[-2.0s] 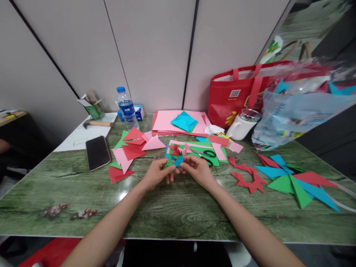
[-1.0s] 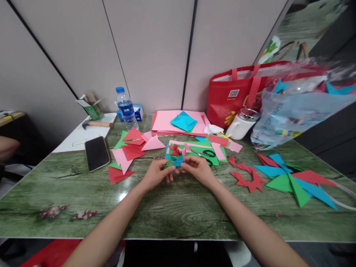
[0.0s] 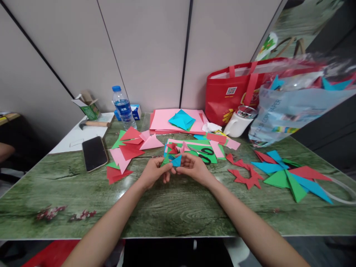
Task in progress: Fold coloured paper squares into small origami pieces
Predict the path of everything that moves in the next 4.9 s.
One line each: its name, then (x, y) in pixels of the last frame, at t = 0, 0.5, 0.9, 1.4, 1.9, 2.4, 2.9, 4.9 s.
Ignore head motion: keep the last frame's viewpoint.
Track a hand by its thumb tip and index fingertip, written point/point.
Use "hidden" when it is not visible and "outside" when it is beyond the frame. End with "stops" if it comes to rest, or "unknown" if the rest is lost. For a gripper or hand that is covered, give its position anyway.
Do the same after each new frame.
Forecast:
small green folded paper piece: (166, 161) (166, 161) (166, 160) (167, 158) (165, 164) (164, 162) (166, 164) (158, 161)
left hand: (174, 165)/(173, 171) (174, 164)/(173, 169) (174, 164)/(172, 161) (173, 163)/(169, 152) (175, 165)/(173, 172) (173, 164)/(171, 169) (175, 166)/(172, 172) (169, 158)/(171, 160)
right hand: (177, 170)/(176, 160) (177, 169)/(175, 162) (180, 164)/(179, 160) (181, 163)/(179, 158) (179, 162)/(179, 160) (181, 163)/(179, 156) (179, 165)/(180, 161) (229, 169)/(232, 171)

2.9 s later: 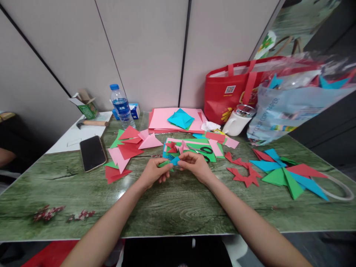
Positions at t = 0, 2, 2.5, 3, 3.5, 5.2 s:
small green folded paper piece: (165, 163) (157, 160) (159, 161) (160, 162) (162, 163) (164, 164)
small red folded paper piece: (228, 156) (228, 156) (225, 150) (222, 145) (202, 147) (223, 150)
left hand: (174, 165)/(171, 171) (168, 158)/(170, 159) (169, 159)/(171, 158) (170, 159)/(172, 161) (171, 160)/(174, 163) (174, 163)/(176, 165)
right hand: (178, 164)/(179, 160) (227, 168)/(230, 169) (227, 146)/(230, 152) (223, 149)/(224, 146) (200, 153)/(201, 149) (238, 160)/(236, 158)

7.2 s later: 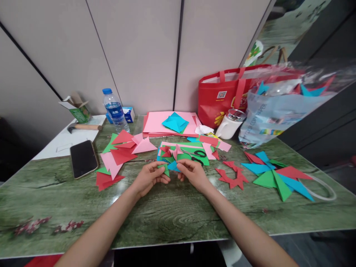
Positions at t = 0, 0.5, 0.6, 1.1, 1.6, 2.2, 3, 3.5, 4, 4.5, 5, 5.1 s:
small green folded paper piece: (166, 170) (164, 169) (165, 169) (173, 178) (170, 174) (164, 169) (165, 168) (163, 165) (165, 168) stops
left hand: (167, 170)/(169, 165) (166, 168)/(164, 165) (166, 167)/(165, 166) (174, 183)/(176, 176) (176, 185)/(175, 173) (168, 170)/(167, 171) (166, 166)/(166, 167) (164, 163)/(164, 167) (165, 166)/(167, 169) stops
right hand: (176, 166)/(175, 166) (174, 171)/(175, 169) (174, 171)/(175, 170) (172, 175)/(172, 172) (167, 182)/(168, 180) (172, 173)/(173, 171) (176, 170)/(175, 166) (180, 164)/(178, 163) (179, 168)/(181, 161) (178, 170)/(181, 165) stops

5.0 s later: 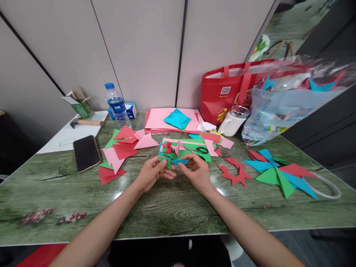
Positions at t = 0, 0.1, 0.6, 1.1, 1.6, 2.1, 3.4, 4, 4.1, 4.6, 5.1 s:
small blue folded paper piece: (180, 162) (180, 162) (180, 162) (177, 164) (173, 163) (172, 163) (178, 160) (177, 163) stops
left hand: (168, 162)/(170, 163) (169, 162)/(171, 164) (170, 163)/(170, 163) (166, 157)/(169, 162) (168, 159)/(169, 161) (161, 155)/(162, 161) (169, 163)/(169, 164) (169, 162)/(173, 159) stops
right hand: (180, 164)/(182, 160) (180, 164)/(181, 161) (178, 165)/(180, 163) (176, 166)/(177, 164) (176, 168)/(174, 168) (175, 164)/(177, 164) (180, 161)/(180, 156) (178, 164)/(178, 160) stops

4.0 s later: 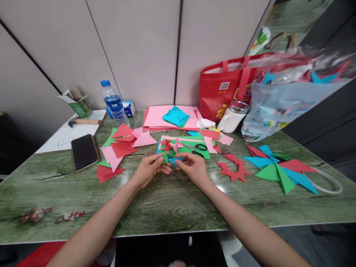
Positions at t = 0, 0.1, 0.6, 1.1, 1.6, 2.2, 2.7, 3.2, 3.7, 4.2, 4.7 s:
right hand: (175, 161)/(175, 158) (175, 162)/(176, 157) (177, 162)/(175, 157) (176, 163)/(174, 159) (174, 164)/(173, 158) (178, 166)/(173, 165) (178, 168)/(175, 169) (179, 167)/(177, 167) (180, 163)/(180, 159) stops

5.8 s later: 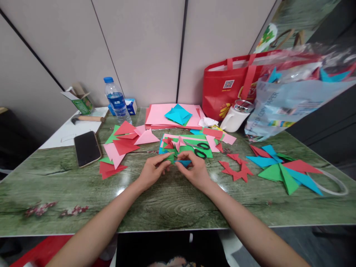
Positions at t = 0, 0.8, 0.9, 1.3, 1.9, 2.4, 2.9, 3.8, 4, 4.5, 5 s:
small blue folded paper piece: (184, 162) (177, 157) (177, 158) (181, 158) (181, 158) (180, 160) (178, 161) (179, 164) (176, 164) (174, 163) (173, 164)
left hand: (170, 162)/(175, 154) (170, 159)/(172, 153) (171, 159)/(173, 154) (169, 159)/(172, 153) (169, 159)/(173, 155) (170, 160)/(175, 154) (171, 167)/(174, 152) (171, 169)/(176, 154) (170, 166)/(172, 151) (168, 164)/(169, 151) (166, 165)/(168, 153)
right hand: (178, 163)/(178, 159) (178, 161)/(181, 158) (177, 162)/(178, 156) (178, 162)/(180, 157) (178, 162)/(181, 158) (175, 165)/(177, 158) (179, 161)/(181, 158) (178, 164)/(180, 163) (178, 164)/(180, 162) (179, 166)/(179, 165) (179, 168)/(175, 166)

